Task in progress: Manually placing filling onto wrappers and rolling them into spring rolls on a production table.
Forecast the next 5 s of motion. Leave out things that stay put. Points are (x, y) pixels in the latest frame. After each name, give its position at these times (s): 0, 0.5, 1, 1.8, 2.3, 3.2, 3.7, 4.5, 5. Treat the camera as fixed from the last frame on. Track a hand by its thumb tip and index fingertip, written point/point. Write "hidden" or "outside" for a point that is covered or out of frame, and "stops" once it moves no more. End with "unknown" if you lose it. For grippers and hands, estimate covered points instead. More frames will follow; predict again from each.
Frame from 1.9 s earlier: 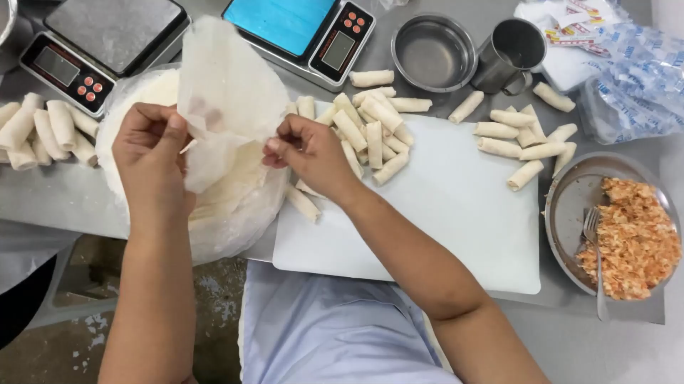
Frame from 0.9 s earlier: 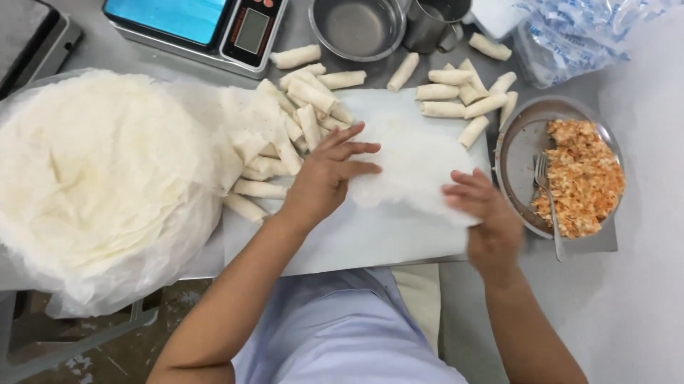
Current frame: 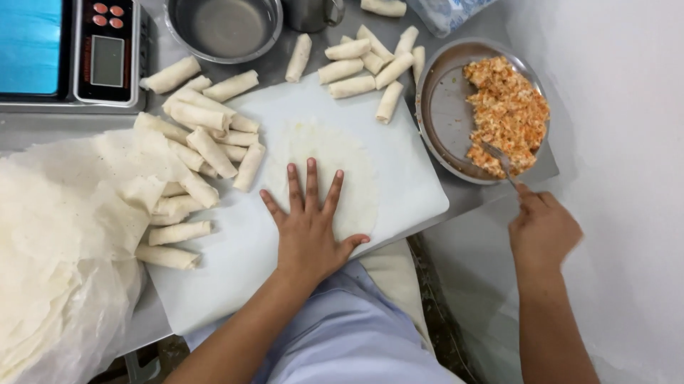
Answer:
metal fork: (504, 167) (448, 174) (369, 183) (471, 148) stops
spring roll wrapper: (326, 179) (326, 179) (326, 179) (326, 163) (310, 162) (307, 158) (309, 166) (309, 148) (317, 149)
portion of orange filling: (486, 162) (420, 165) (320, 195) hidden hidden hidden hidden hidden hidden
left hand: (372, 237)/(340, 171) (316, 242)/(329, 229) (321, 237)/(317, 238) (307, 191)/(317, 179) (299, 202)/(305, 182) (328, 223)/(321, 180) (300, 216)/(288, 161) (288, 158)/(289, 149) (302, 166)/(288, 128)
right hand: (536, 206)/(519, 183) (472, 189)/(463, 179) (395, 194)/(396, 207) (359, 169)/(381, 176) (323, 209)/(312, 184) (312, 184)/(297, 114) (337, 195)/(325, 154) (325, 149)/(322, 147) (314, 170)/(315, 119)

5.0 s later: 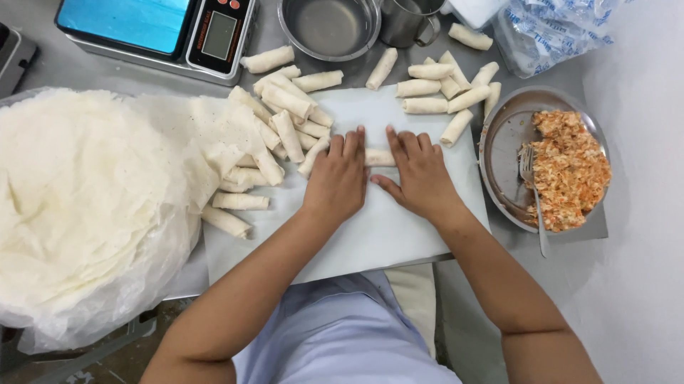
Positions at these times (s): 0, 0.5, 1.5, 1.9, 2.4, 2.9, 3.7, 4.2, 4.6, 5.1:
metal fork: (533, 190) (533, 190) (529, 177) (571, 205) (541, 230) (456, 190) (529, 171) stops
spring roll wrapper: (378, 158) (419, 104) (430, 120) stops
spring roll wrapper: (222, 132) (197, 127) (379, 206) (383, 206) (381, 195) (381, 195) (374, 195) (366, 193) stops
portion of orange filling: hidden hidden hidden hidden (523, 214) (380, 204) hidden hidden hidden hidden
left hand: (363, 171)/(359, 132) (237, 140)/(231, 145) (345, 192)/(360, 161) (405, 208)/(391, 143) (387, 260)/(397, 219) (368, 224)/(364, 221) (372, 232)/(387, 225) (359, 230)/(374, 211) (370, 247)/(377, 210) (370, 248)/(373, 210)
right hand: (374, 177)/(387, 130) (395, 133)/(427, 81) (541, 182)/(547, 203) (601, 254)/(582, 225) (578, 256)/(563, 246) (483, 214)/(475, 230) (386, 230)/(393, 218) (376, 221)/(382, 219) (389, 234)/(382, 193) (322, 56)/(339, 10)

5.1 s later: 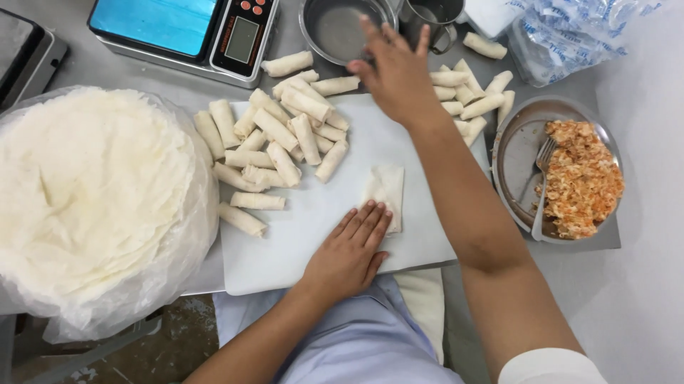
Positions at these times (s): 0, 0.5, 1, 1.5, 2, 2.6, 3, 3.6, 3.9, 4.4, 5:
metal fork: (543, 179) (543, 179) (543, 179) (543, 179) (543, 179) (543, 179) (543, 179) (543, 179) (543, 179) (543, 179) (573, 225)
spring roll wrapper: (385, 197) (385, 198) (386, 200) (388, 184) (387, 187) (392, 184) (406, 164) (467, 106) stops
spring roll wrapper: hidden hidden hidden hidden hidden hidden hidden outside (273, 188) (393, 192) (388, 189)
left hand: (386, 252)/(389, 213) (389, 253)/(391, 213) (387, 260)/(389, 210) (374, 207)/(390, 189) (374, 179)/(379, 176) (373, 193)/(386, 174) (323, 207)/(327, 185) (101, 174)/(110, 166) (147, 167)/(199, 152) (344, 174)/(348, 177) (423, 267)/(425, 197)
right hand: (346, 63)/(363, 19) (392, 227)/(381, 164) (402, 232)/(410, 169) (394, 210)/(395, 189) (399, 185)/(400, 181) (399, 201)/(403, 168) (400, 174)/(408, 154) (194, 247)/(162, 194) (299, 166)/(286, 154) (413, 262)/(409, 250) (598, 294)/(581, 247)

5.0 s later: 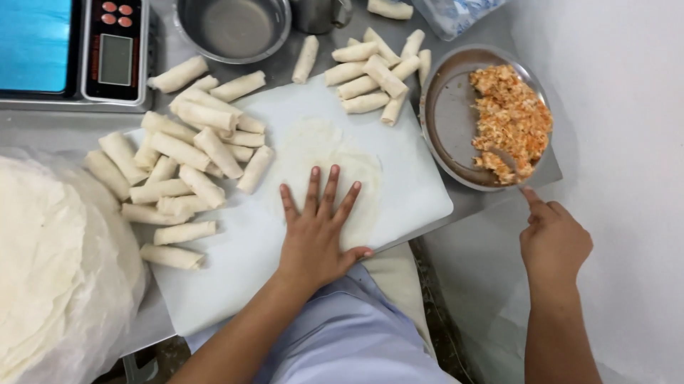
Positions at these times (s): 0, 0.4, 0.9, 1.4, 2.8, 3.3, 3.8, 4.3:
metal fork: (513, 171) (505, 186) (376, 193) (342, 196) (465, 153) (474, 155) stops
spring roll wrapper: (326, 181) (327, 184) (327, 184) (327, 184) (332, 166) (332, 166) (315, 165) (319, 162)
finished spring roll: (306, 60) (306, 60) (306, 60) (306, 60) (306, 60) (306, 60) (306, 60) (283, 52)
portion of orange filling: (492, 163) (484, 166) (325, 204) (323, 209) hidden hidden hidden hidden
left hand: (376, 252)/(359, 182) (374, 247)/(359, 184) (324, 250)/(324, 247) (324, 249)/(322, 248) (303, 158)/(310, 143) (308, 198)/(318, 181) (294, 207)/(300, 194) (331, 232)/(324, 193)
right hand: (549, 231)/(526, 190) (537, 227)/(515, 210) (411, 207)/(417, 227) (382, 194)/(368, 199) (457, 169)/(469, 157) (355, 185)/(388, 198) (332, 207)/(315, 196) (294, 104)/(256, 99)

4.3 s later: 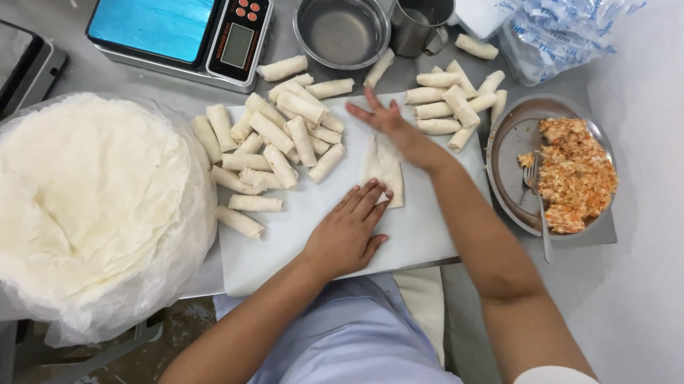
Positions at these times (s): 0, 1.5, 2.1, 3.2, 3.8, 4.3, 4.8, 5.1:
spring roll wrapper: (385, 173) (391, 160) (397, 168) (245, 91) stops
spring roll wrapper: hidden hidden hidden hidden (405, 174) (385, 203) (393, 230) (455, 179)
left hand: (386, 238)/(387, 201) (372, 166)/(382, 148) (377, 178)/(384, 160) unknown
right hand: (390, 115)/(348, 104) (399, 172)/(400, 158) (404, 181)/(406, 159) (199, 232)/(173, 150) (435, 231)/(422, 225) (410, 160)/(429, 157) (423, 202)/(420, 147) (484, 182)/(482, 179)

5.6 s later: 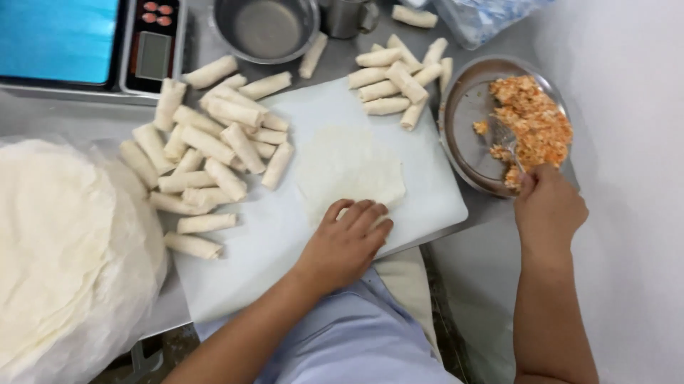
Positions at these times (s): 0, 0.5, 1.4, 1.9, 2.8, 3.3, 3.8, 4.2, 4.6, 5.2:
metal fork: (513, 155) (519, 183) (513, 144) (398, 199) (487, 126) stops
spring roll wrapper: (351, 176) (350, 182) (350, 182) (350, 182) (340, 188) (352, 191) (339, 190) (342, 187) stops
portion of orange filling: hidden (496, 157) (348, 202) (348, 202) hidden hidden hidden hidden hidden hidden
left hand: (380, 236)/(383, 217) (384, 251)/(389, 229) (346, 238)/(345, 235) (347, 237)/(345, 237) (354, 222)/(365, 208) (341, 224)/(353, 217) (310, 219)/(320, 205) (359, 247)/(352, 202) (356, 244)/(351, 203) (363, 245)/(358, 199)
right hand: (528, 178)/(528, 182) (546, 212)/(532, 188) (524, 180)/(516, 162) (436, 218)/(425, 225) (362, 199)/(341, 161) (371, 222)/(388, 211) (353, 219)/(347, 206) (362, 195)/(347, 141) (264, 64)/(267, 17) (353, 208)/(334, 143)

